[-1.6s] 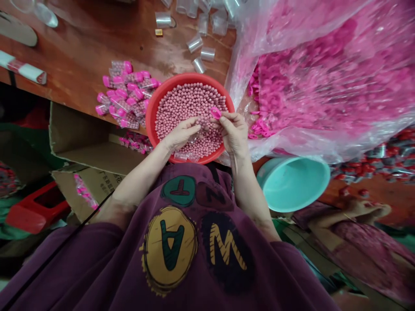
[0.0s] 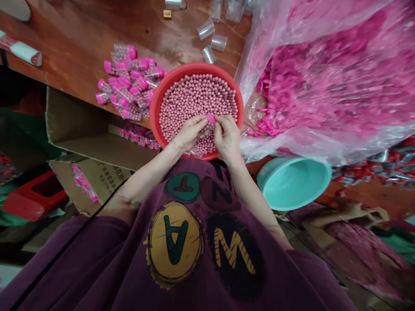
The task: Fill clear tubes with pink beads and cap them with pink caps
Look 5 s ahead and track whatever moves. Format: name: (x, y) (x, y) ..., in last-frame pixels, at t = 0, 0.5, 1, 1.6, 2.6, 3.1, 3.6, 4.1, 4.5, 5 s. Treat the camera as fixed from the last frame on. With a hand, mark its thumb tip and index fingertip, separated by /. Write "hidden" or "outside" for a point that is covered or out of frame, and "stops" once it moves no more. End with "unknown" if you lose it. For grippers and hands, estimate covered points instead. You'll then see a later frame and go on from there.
clear plastic tube: (206, 126) (208, 126) (206, 129) (205, 127) (117, 86) hidden hidden hidden hidden hidden
pink cap: (211, 118) (213, 118) (211, 124) (208, 122) (121, 80) hidden hidden hidden hidden hidden
clear plastic tube: hidden hidden hidden hidden (197, 136) (201, 131) (206, 125) (211, 118) (200, 120) (214, 121)
pink cap: hidden hidden hidden hidden hidden hidden hidden (245, 120) (225, 121) (229, 119)
pink cap: hidden hidden hidden hidden hidden hidden hidden (262, 123) (238, 126) (243, 131)
left hand: (213, 116)/(211, 121) (214, 118)/(214, 118) (215, 122)/(213, 125) (212, 123)/(209, 125) (127, 86)/(121, 71) (196, 126)/(201, 126) (202, 122)/(206, 120) (212, 124)/(217, 115) (203, 121)/(204, 123) (215, 126)/(216, 120)
right hand: (214, 121)/(208, 117) (217, 120)/(211, 116) (214, 128)/(204, 125) (199, 136)/(205, 114) (198, 138)/(196, 126) (198, 136)/(194, 118) (256, 135)/(253, 131) (251, 116)/(251, 109) (226, 119)/(228, 118) (230, 120)/(231, 122)

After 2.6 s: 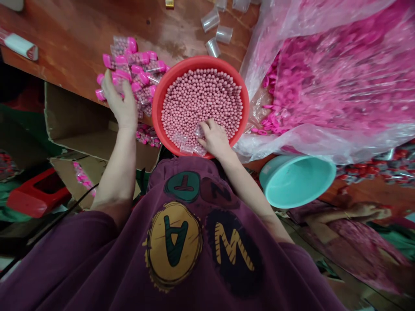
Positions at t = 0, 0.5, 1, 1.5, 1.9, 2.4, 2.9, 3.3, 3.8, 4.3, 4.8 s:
clear plastic tube: (200, 133) (204, 128) (210, 122) (217, 115) (203, 117) (219, 118) (216, 121) (216, 121) (214, 126) (211, 128) (211, 124)
pink cap: hidden hidden hidden (253, 117) (230, 118) (235, 117) (225, 115) (229, 112) (220, 120) (215, 122) (216, 119)
pink cap: hidden hidden hidden (268, 120) (244, 124) (248, 129) (241, 123) (243, 123) (239, 123) (235, 123) (231, 123)
left hand: (128, 81)/(121, 65) (200, 123)/(204, 124) (205, 120)/(209, 116) (217, 121)/(221, 111) (206, 118)/(207, 120) (219, 123)/(220, 117) (220, 121)/(222, 117) (215, 120)/(219, 116) (215, 118)/(217, 114) (214, 120)/(213, 117) (218, 121)/(212, 118)
right hand: (201, 135)/(199, 123) (202, 133)/(198, 115) (260, 133)/(257, 128) (257, 113)/(257, 106) (231, 116)/(233, 115) (235, 118)/(236, 119) (225, 118)/(227, 118) (230, 116)/(230, 111) (221, 124)/(216, 120) (217, 125)/(212, 123) (223, 119)/(231, 109)

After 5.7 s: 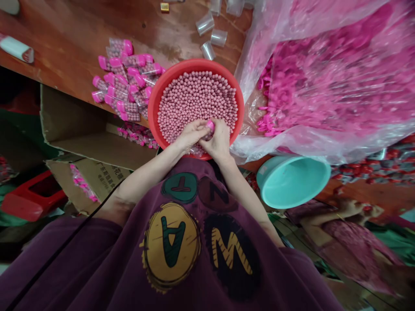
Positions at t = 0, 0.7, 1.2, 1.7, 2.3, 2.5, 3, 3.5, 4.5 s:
clear plastic tube: (207, 132) (114, 83) hidden hidden hidden hidden hidden hidden hidden
pink cap: (210, 126) (121, 80) hidden hidden hidden hidden hidden hidden hidden
clear plastic tube: hidden (193, 139) (200, 128) (205, 123) (211, 116) (209, 116) (196, 117) (201, 123) (203, 127)
pink cap: hidden hidden hidden hidden (259, 109) (226, 116) (209, 122) (208, 116) (208, 119)
left hand: (212, 128)/(210, 125) (173, 124)/(176, 119) (195, 131)/(207, 121) (193, 112)/(198, 113) (216, 117)/(216, 114) (213, 115)/(214, 112) (198, 115)/(200, 113) (206, 118)/(206, 120) (211, 119)/(208, 124)
right hand: (198, 136)/(204, 120) (195, 141)/(191, 138) (200, 130)/(200, 127) (244, 115)/(237, 117) (268, 100)/(256, 100) (236, 109)/(235, 99) (210, 122)/(207, 120) (211, 111)/(208, 113) (212, 120)/(206, 121)

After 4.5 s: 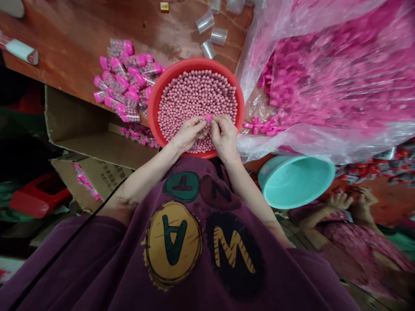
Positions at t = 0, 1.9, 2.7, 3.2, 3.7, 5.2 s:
clear plastic tube: (204, 126) hidden (113, 105) stops
pink cap: (208, 118) hidden (108, 103) stops
clear plastic tube: hidden (192, 133) (201, 126) (208, 121) stops
pink cap: hidden hidden hidden (246, 122) (242, 113) (215, 115)
right hand: (212, 119)/(207, 120) (189, 137)/(187, 128) (238, 125)/(233, 118) (246, 122)/(248, 123) (242, 115)/(234, 110) (219, 115)/(213, 113)

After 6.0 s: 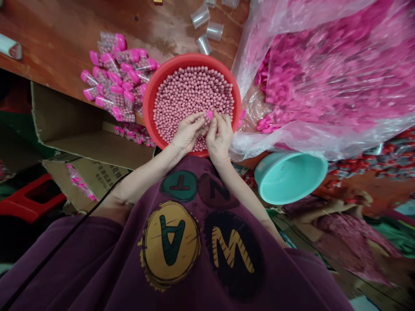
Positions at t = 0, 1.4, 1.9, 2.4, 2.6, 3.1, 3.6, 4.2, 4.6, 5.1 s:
clear plastic tube: (204, 123) (204, 123) (200, 130) (142, 92) (173, 112) (193, 123) (193, 125) (120, 101) stops
pink cap: (209, 115) (211, 119) (203, 125) (146, 86) (176, 105) (195, 114) (196, 119) (118, 92) stops
clear plastic tube: hidden hidden hidden (186, 138) (190, 131) hidden hidden (192, 125) (198, 123) (206, 120)
left hand: (206, 116)/(208, 112) (210, 122)/(207, 118) (206, 124)/(206, 122) (142, 90)/(137, 80) (175, 105)/(174, 93) (195, 118)/(191, 107) (198, 121)/(197, 113) (188, 118)/(191, 111) (197, 122)/(202, 113) (206, 120)/(210, 122)
right hand: (212, 118)/(206, 110) (198, 129)/(206, 113) (192, 133)/(201, 121) (184, 141)/(184, 139) (189, 135)/(186, 127) (186, 131)/(194, 108) (188, 131)/(191, 119) (196, 130)/(194, 126) (200, 124)/(195, 122) (245, 114)/(244, 114)

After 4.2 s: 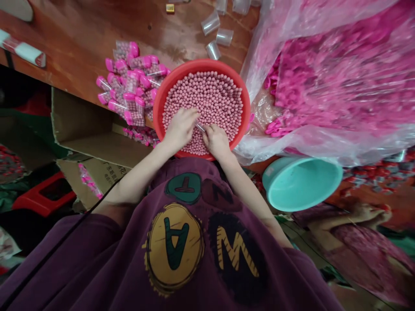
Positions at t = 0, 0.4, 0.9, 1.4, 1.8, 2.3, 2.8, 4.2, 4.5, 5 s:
clear plastic tube: (200, 128) (205, 126) (211, 123) (219, 120) (214, 122) (206, 126) (205, 127) (210, 128) stops
pink cap: hidden (252, 117) (252, 117) (254, 116) (222, 114) (225, 117) (209, 119) (216, 126) (214, 129) (216, 126)
left hand: (195, 121)/(199, 115) (204, 125)/(210, 116) (213, 123)/(217, 125) (222, 131)/(220, 118) (222, 129)/(217, 119) (206, 124)/(213, 120) (208, 121)/(210, 121) (220, 130)/(219, 126) (217, 133)/(216, 132) (216, 130)/(215, 130)
right hand: (202, 133)/(200, 129) (207, 127)/(202, 125) (253, 117)/(251, 118) (252, 114)/(251, 109) (226, 118)/(220, 107) (224, 121)/(222, 111) (212, 123)/(206, 119) (217, 132)/(214, 121) (214, 136)/(208, 126) (216, 133)/(209, 125)

